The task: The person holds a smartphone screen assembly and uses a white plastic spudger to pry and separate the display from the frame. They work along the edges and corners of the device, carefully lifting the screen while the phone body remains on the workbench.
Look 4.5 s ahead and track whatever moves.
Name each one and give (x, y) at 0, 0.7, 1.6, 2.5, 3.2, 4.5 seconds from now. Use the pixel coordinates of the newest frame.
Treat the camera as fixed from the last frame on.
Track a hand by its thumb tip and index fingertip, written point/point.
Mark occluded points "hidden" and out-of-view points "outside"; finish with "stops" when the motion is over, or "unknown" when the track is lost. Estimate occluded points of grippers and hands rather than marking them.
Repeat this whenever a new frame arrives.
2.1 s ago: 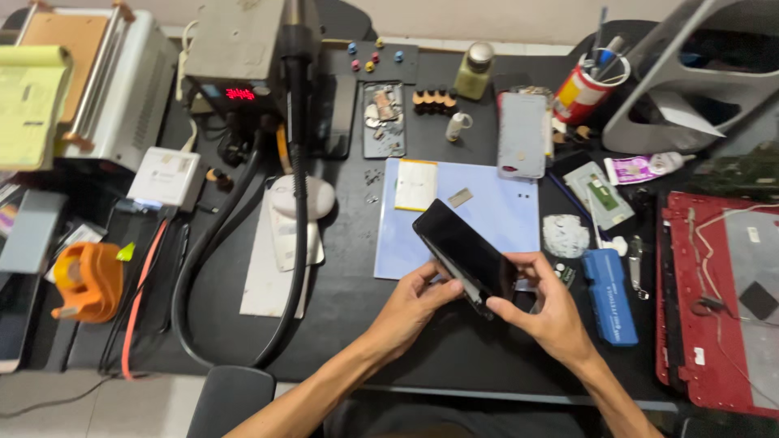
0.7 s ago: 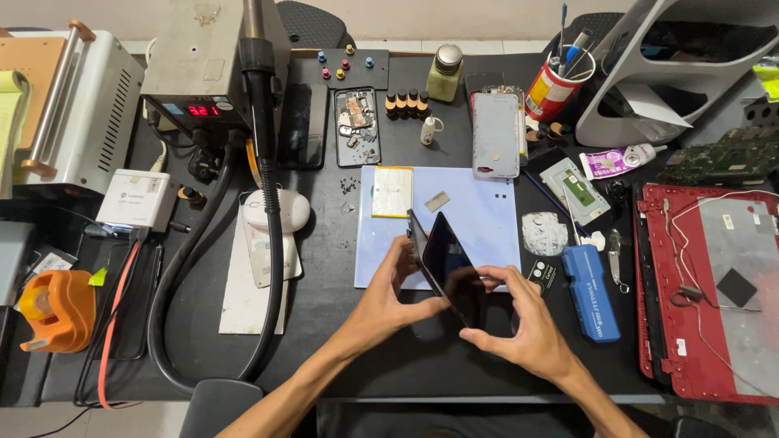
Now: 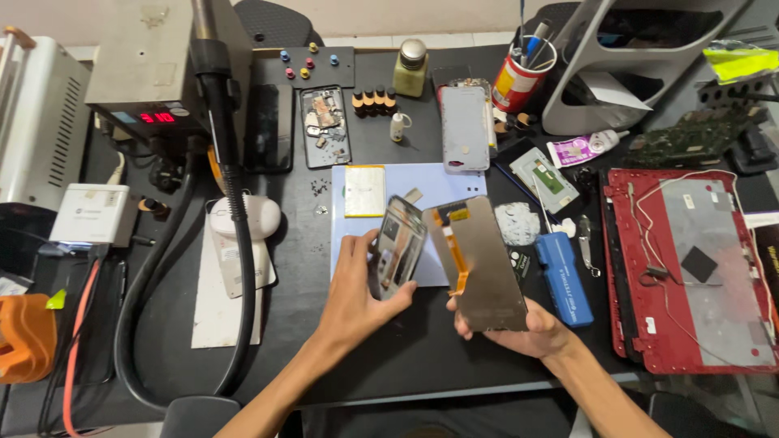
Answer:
phone display panel with orange flex cable: (476, 264) (467, 282) (416, 317) (413, 313) (416, 313) (400, 310)
left hand: (410, 288)/(379, 231) (409, 291)/(395, 237) (426, 312)/(438, 309) (434, 316)/(435, 317) (437, 320)/(439, 321) (410, 302)/(417, 294)
right hand: (537, 322)/(459, 291) (531, 336)/(447, 325) (464, 381)/(407, 347) (456, 283)/(453, 276) (451, 289)/(464, 281) (475, 299)/(464, 282)

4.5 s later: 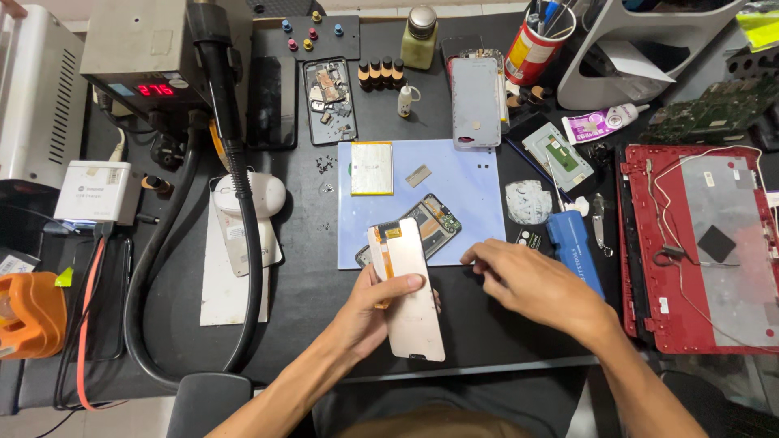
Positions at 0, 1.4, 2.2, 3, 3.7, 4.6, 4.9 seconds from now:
phone display panel with orange flex cable: (407, 290) (423, 295) (420, 298) (419, 295) (420, 295) (422, 297) (427, 301)
left hand: (418, 282)/(424, 273) (444, 301)/(447, 300) (432, 294)/(435, 278) (427, 293)/(435, 281) (438, 301)/(441, 291) (439, 296)/(446, 289) (437, 296)/(447, 286)
right hand: (484, 279)/(473, 261) (460, 277)/(469, 270) (466, 271)/(479, 270) (471, 280)/(466, 268) (462, 291)/(464, 281) (450, 280)/(466, 277) (447, 279)/(463, 274)

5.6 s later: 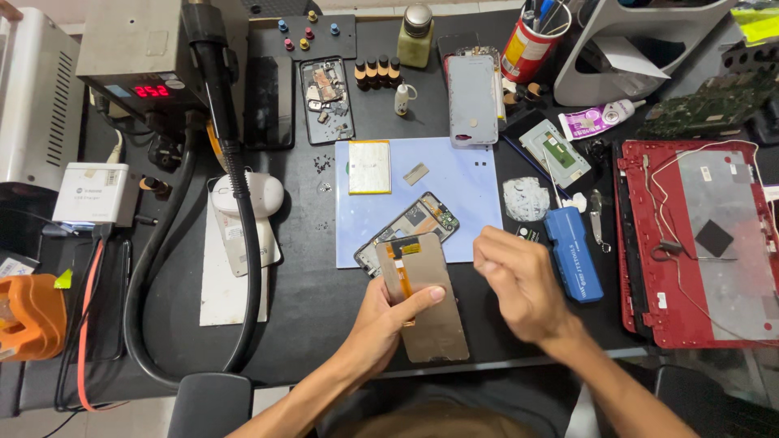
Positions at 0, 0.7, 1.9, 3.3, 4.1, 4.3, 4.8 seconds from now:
phone display panel with orange flex cable: (422, 298) (447, 303) (457, 337) (432, 329) (436, 284) (409, 218) (387, 244)
left hand: (438, 294)/(440, 284) (454, 319)/(451, 308) (440, 353)/(435, 350) (450, 339)/(444, 335) (391, 257)/(412, 267) (370, 245)/(391, 221) (402, 261)/(409, 237)
right hand: (483, 261)/(491, 269) (502, 254)/(496, 235) (485, 332)/(489, 316) (479, 268)/(507, 271) (483, 245)/(476, 244) (473, 249)/(467, 244) (474, 273)/(466, 264)

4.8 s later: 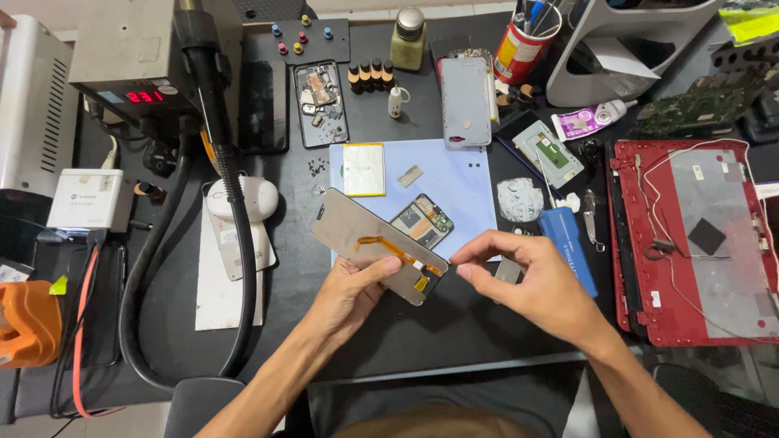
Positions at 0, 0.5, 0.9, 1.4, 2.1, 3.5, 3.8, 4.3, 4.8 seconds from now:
phone display panel with orange flex cable: (380, 246) (382, 254) (384, 256) (390, 268) (382, 262) (390, 266) (388, 262) (390, 274) (397, 281)
left hand: (395, 263)/(402, 239) (402, 274)/(402, 245) (407, 275)/(409, 264) (415, 277)/(413, 266) (397, 279)/(399, 259) (416, 282)/(407, 283) (411, 280)/(404, 286) (416, 294)/(418, 275) (415, 293)/(417, 293)
right hand: (466, 273)/(458, 264) (467, 286)/(468, 272) (463, 286)/(472, 274) (459, 265)/(475, 257) (480, 273)/(474, 258) (465, 282)/(480, 274) (475, 276)/(491, 266) (487, 285)/(484, 265) (477, 302)/(483, 289)

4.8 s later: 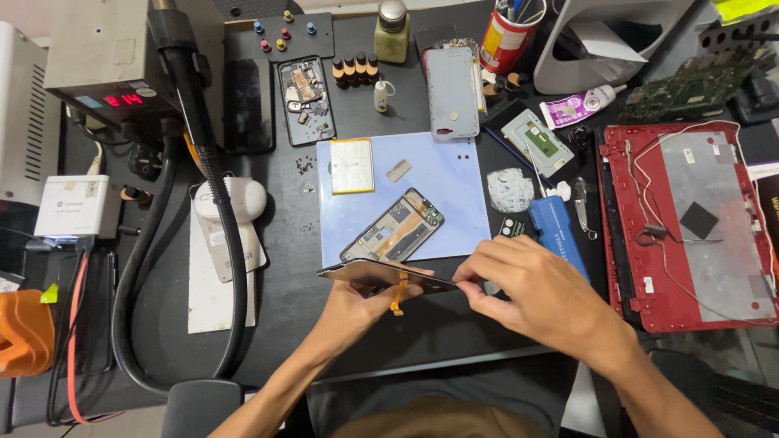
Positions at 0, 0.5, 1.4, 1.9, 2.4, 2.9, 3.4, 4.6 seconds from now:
phone display panel with orange flex cable: (388, 277) (390, 261) (389, 261) (392, 269) (389, 268) (386, 262) (386, 262) (380, 261)
left hand: (408, 288)/(410, 288) (418, 282)/(415, 279) (408, 285)/(405, 277) (413, 293)/(407, 289) (420, 287)/(414, 286) (412, 283)/(401, 281) (410, 282)/(401, 283) (400, 278)/(394, 267)
right hand: (469, 296)/(474, 283) (454, 287)/(466, 274) (469, 260)/(488, 274) (461, 297)/(463, 284) (453, 292)/(466, 279) (449, 286)/(465, 272) (462, 282)/(474, 270) (471, 275)/(475, 259)

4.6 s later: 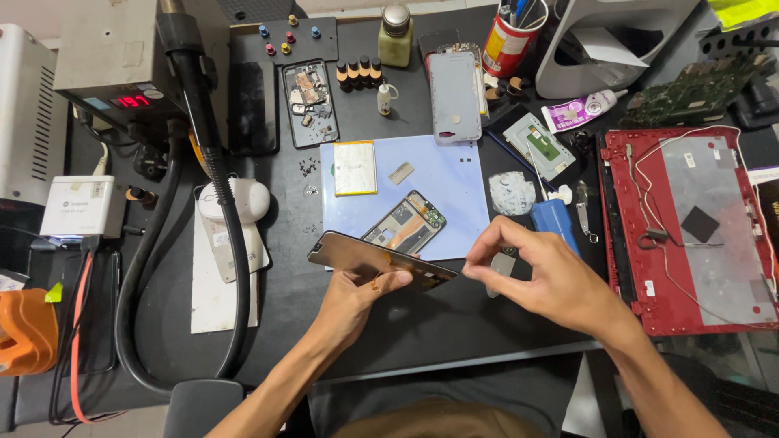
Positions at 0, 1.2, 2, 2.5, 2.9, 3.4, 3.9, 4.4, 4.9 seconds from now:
phone display panel with orange flex cable: (382, 263) (380, 252) (384, 258) (379, 251) (397, 268) (402, 264) (397, 263) (400, 267) (434, 292)
left hand: (403, 279)/(397, 269) (399, 274)/(388, 276) (406, 278)/(399, 274) (402, 274)/(389, 273) (415, 294)/(408, 286) (419, 288)/(423, 280) (416, 288)/(421, 285) (415, 295)/(419, 273) (423, 279)/(403, 239)
right hand: (473, 276)/(477, 260) (468, 270)/(458, 232) (467, 267)/(450, 255) (458, 252)/(445, 252) (453, 256)/(441, 255) (442, 260)/(452, 257) (454, 255)/(462, 250) (463, 258)/(461, 253) (440, 265)/(429, 249)

